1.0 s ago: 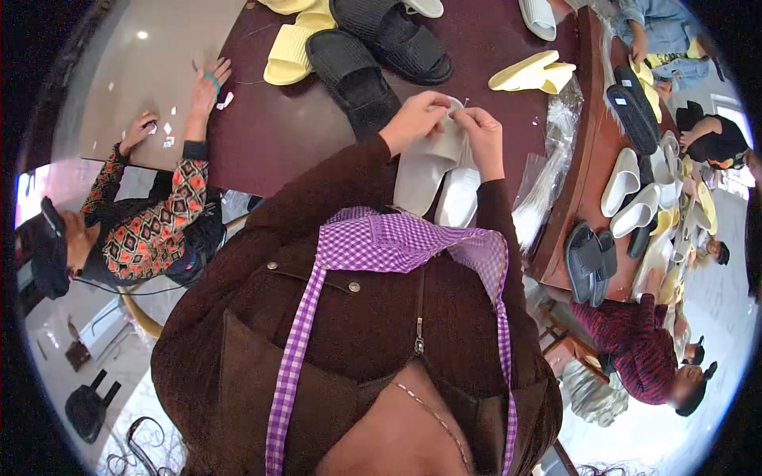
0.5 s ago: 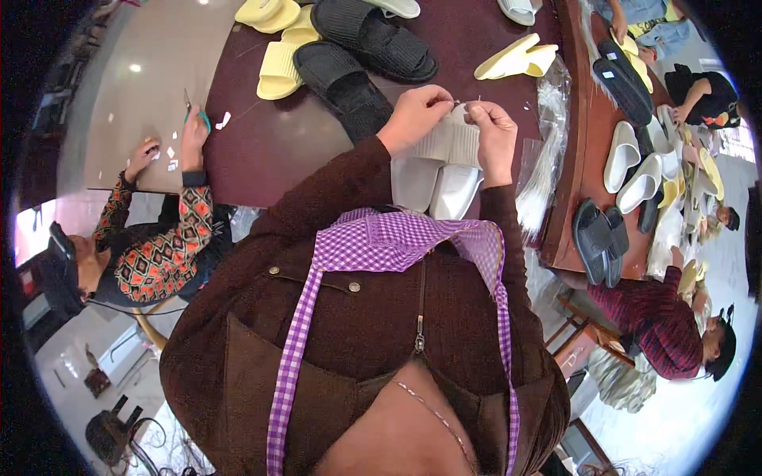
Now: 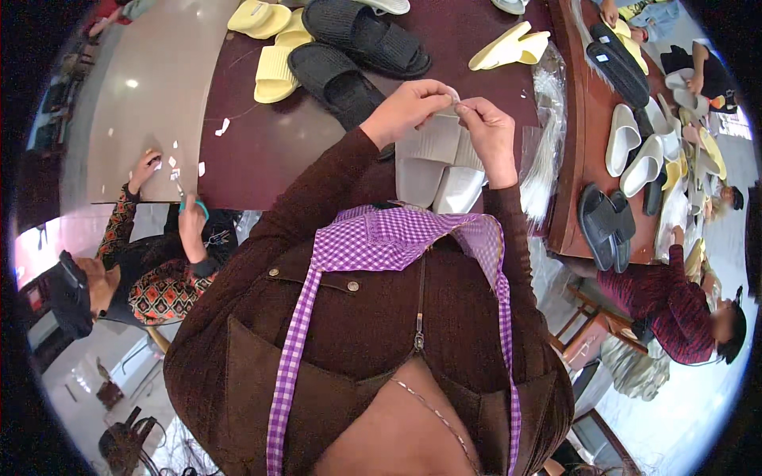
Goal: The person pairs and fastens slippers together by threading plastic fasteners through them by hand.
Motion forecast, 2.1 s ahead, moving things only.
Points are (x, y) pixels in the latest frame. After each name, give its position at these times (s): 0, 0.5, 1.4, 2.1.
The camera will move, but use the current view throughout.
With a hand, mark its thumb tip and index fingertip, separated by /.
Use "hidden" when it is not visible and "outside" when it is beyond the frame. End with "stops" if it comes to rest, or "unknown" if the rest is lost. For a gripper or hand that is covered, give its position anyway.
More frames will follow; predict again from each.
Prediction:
thin plastic fastener: (456, 102) (451, 107) (445, 112) (443, 115)
left hand: (448, 100)/(454, 102) (446, 106)/(453, 108) (442, 104)/(442, 112) (440, 106)/(441, 116)
right hand: (461, 108)/(458, 108) (456, 113)/(456, 113) (450, 115)/(451, 119) (448, 118)/(450, 122)

